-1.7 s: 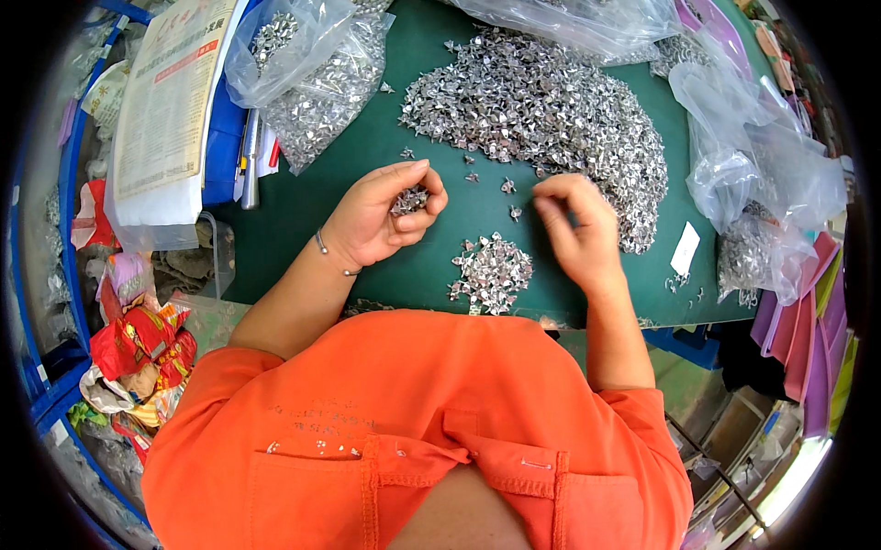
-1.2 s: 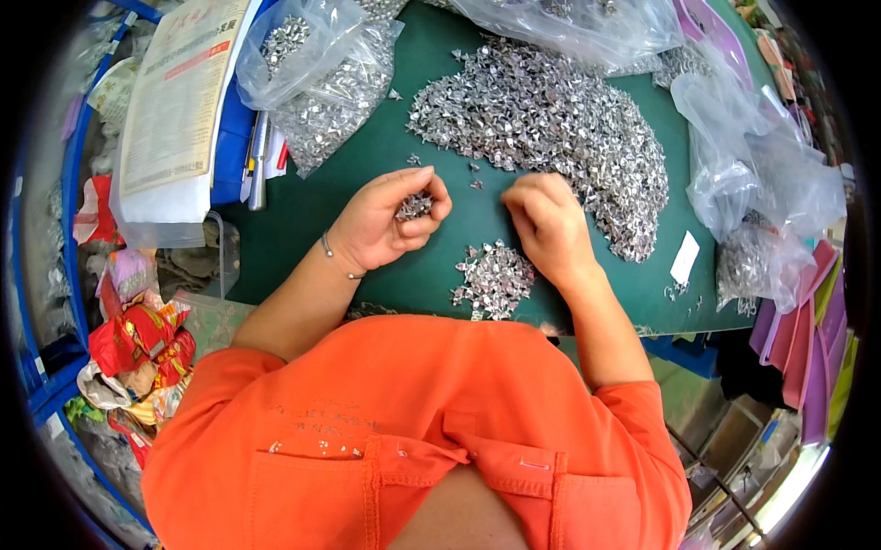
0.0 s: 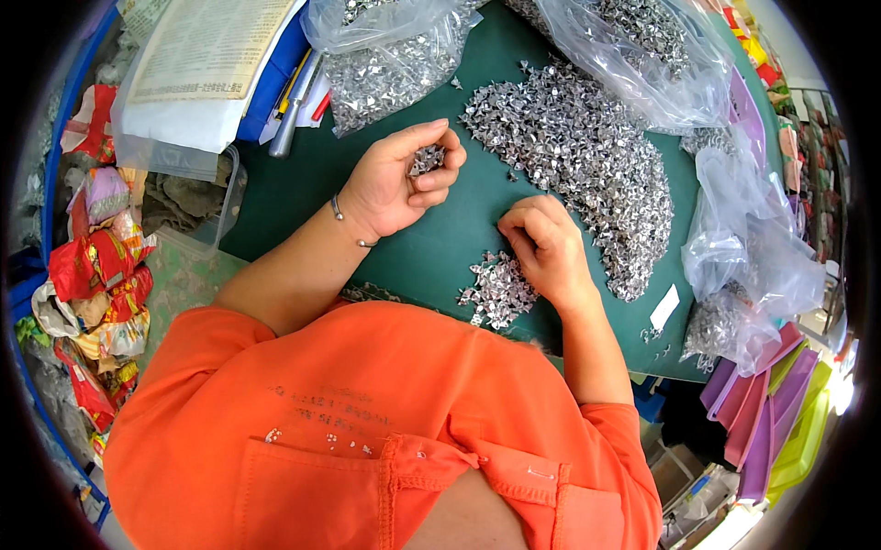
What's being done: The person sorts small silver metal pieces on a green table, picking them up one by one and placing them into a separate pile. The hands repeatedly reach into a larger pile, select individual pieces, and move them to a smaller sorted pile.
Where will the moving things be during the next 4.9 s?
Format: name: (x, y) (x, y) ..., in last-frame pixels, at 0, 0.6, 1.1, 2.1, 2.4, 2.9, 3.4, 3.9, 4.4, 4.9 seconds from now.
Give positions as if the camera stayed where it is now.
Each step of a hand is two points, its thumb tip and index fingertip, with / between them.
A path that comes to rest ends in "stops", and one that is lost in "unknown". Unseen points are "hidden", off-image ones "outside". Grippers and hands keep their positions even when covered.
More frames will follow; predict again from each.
handful of small silver metal pieces: (427, 159) (423, 153) (415, 143) hidden hidden hidden hidden hidden hidden hidden
left hand: (432, 120)/(451, 142) (427, 113)/(444, 136) (416, 104)/(440, 113) outside (460, 34)/(470, 23) (457, 160)/(465, 155) (456, 211)/(469, 187) (257, 327)/(252, 321) (274, 330)/(291, 333) (277, 330)/(295, 332)
right hand: (507, 227)/(509, 219) (511, 251)/(510, 244) (533, 192)/(530, 181) (517, 225)/(516, 216) (513, 211)/(503, 187) (541, 228)/(525, 205) (523, 211)/(509, 188) (530, 217)/(521, 201) (526, 221)/(517, 208) (488, 232)/(493, 219)

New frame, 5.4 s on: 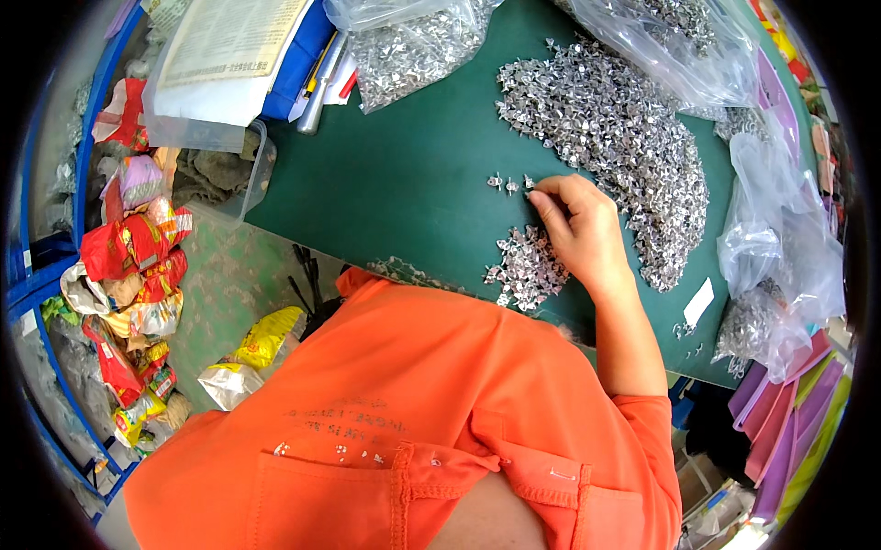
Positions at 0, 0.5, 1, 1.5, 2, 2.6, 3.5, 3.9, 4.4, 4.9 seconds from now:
small silver metal piece: (494, 180) (494, 180) (498, 184) (488, 157) hidden hidden hidden hidden hidden hidden
small silver metal piece: (529, 183) (525, 180) (526, 184) (528, 171) (501, 186) (525, 222) hidden hidden hidden hidden
left hand: (310, 321)/(322, 322) (315, 304)/(309, 301) (497, 192)/(501, 171) (503, 171)/(509, 157) outside (491, 188)/(501, 174) (500, 151)/(523, 131) (499, 179)/(509, 161) (500, 180)/(505, 169) (458, 163)/(471, 158)
right hand: (541, 195)/(544, 191) (541, 196)/(544, 184) (535, 199)/(538, 186) (534, 176)/(535, 165) (515, 191)/(513, 182) (536, 220)/(537, 208) (566, 195)/(552, 158) (558, 190)/(554, 175) (536, 208)/(535, 196) (573, 205)/(568, 192)

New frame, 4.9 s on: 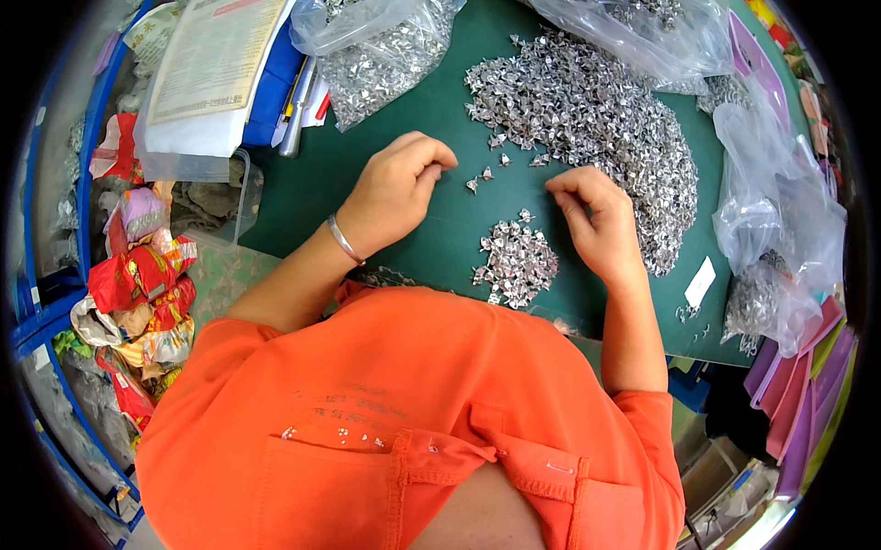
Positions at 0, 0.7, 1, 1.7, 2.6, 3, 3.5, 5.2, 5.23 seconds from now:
left hand: (438, 169)/(450, 163) (475, 196)/(475, 183) (483, 197)/(489, 186) (478, 184)/(483, 171) (477, 176)/(483, 166) (482, 150)/(489, 132) (493, 181)/(504, 173) (502, 176)/(507, 166) (502, 177)/(506, 167)
right hand: (558, 198)/(550, 186) (514, 201)/(514, 188) (526, 196)/(518, 187) (519, 184)/(513, 172) (568, 180)/(561, 165) (540, 193)/(536, 183) (539, 215)/(536, 201) (537, 181)/(534, 166) (537, 181)/(535, 168)

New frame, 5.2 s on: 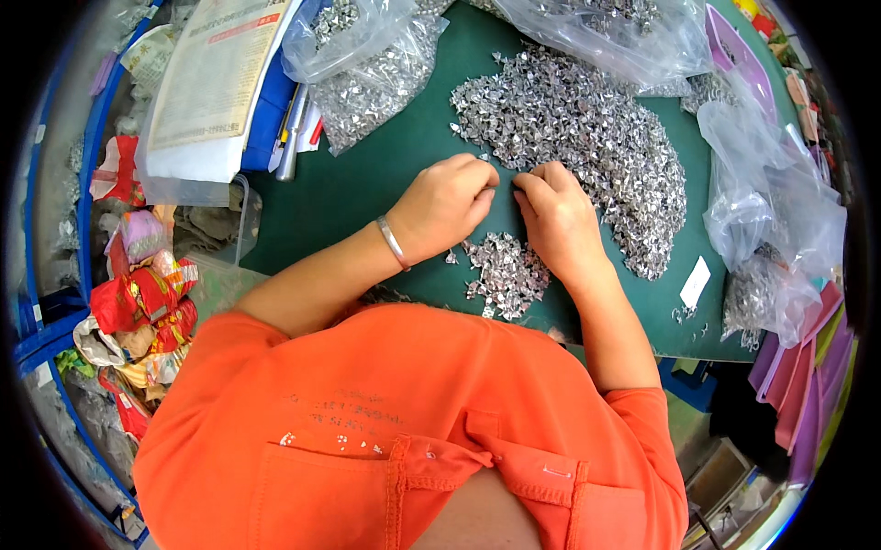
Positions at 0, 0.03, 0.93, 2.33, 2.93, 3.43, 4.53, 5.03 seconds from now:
left hand: (490, 192)/(494, 182) (489, 193)/(493, 183) (481, 213)/(490, 213) (498, 204)/(503, 192) (456, 184)/(461, 179) (478, 190)/(480, 181) (510, 202)/(518, 192) (478, 209)/(490, 181)
right hand: (524, 195)/(520, 181) (524, 195)/(521, 182) (522, 239)/(521, 226) (528, 239)/(526, 229) (554, 208)/(543, 189) (543, 204)/(542, 194) (536, 229)/(539, 222) (541, 212)/(536, 203)

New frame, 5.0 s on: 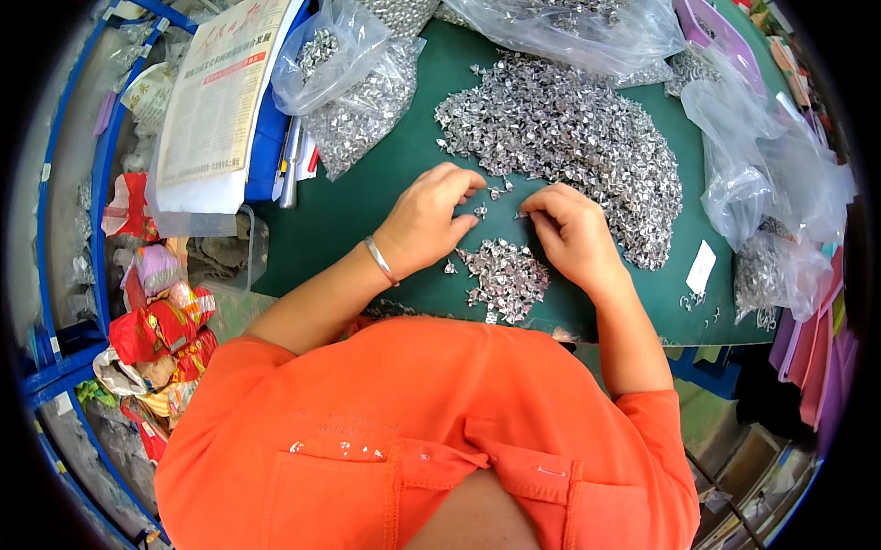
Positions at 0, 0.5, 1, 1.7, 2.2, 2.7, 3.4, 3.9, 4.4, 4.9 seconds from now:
left hand: (473, 218)/(481, 190) (474, 219)/(475, 198) (462, 183)/(455, 168) (514, 205)/(519, 194) (506, 248)/(506, 239) (499, 213)/(503, 204) (490, 261)/(499, 244) (484, 234)/(490, 227) (483, 217)/(487, 207) (489, 223)/(491, 217)
right hand: (535, 214)/(528, 206) (521, 229)/(517, 218) (514, 223)/(516, 216) (530, 229)/(534, 220) (550, 213)/(549, 203) (535, 241)/(534, 233) (566, 230)/(560, 204) (561, 227)/(549, 189) (550, 219)/(554, 209) (572, 222)/(571, 212)

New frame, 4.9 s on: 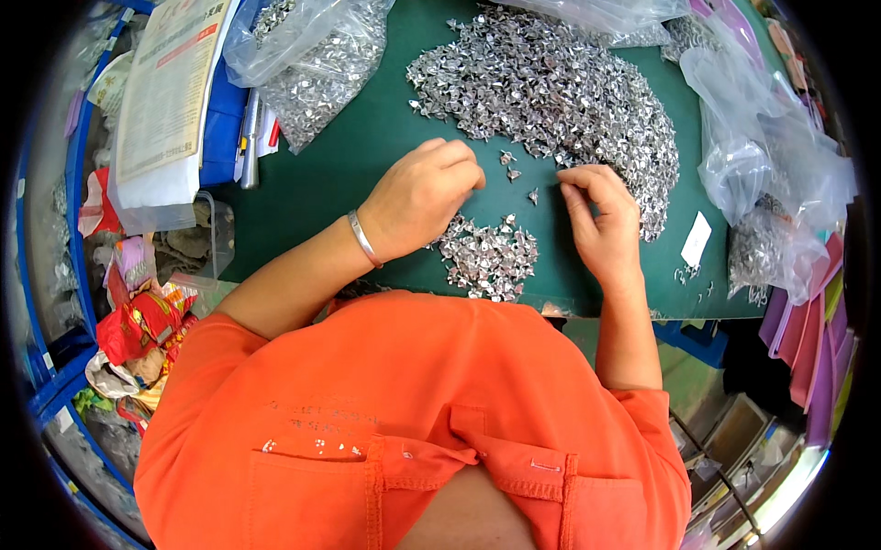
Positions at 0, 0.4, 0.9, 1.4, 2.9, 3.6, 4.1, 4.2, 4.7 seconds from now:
left hand: (470, 191)/(473, 185) (508, 191)/(514, 173) (279, 12)/(268, 7) (504, 166)/(511, 153) (501, 177)/(507, 166) (506, 188)/(509, 178) (475, 236)/(476, 230) (475, 225)/(475, 220) (476, 179)/(480, 169)
right hand: (562, 189)/(561, 179) (540, 200)/(543, 193) (513, 187)/(513, 180) (517, 202)/(519, 187) (520, 226)/(526, 218) (528, 209)/(525, 200) (543, 181)/(524, 149) (544, 188)/(525, 157) (517, 183)/(519, 171)

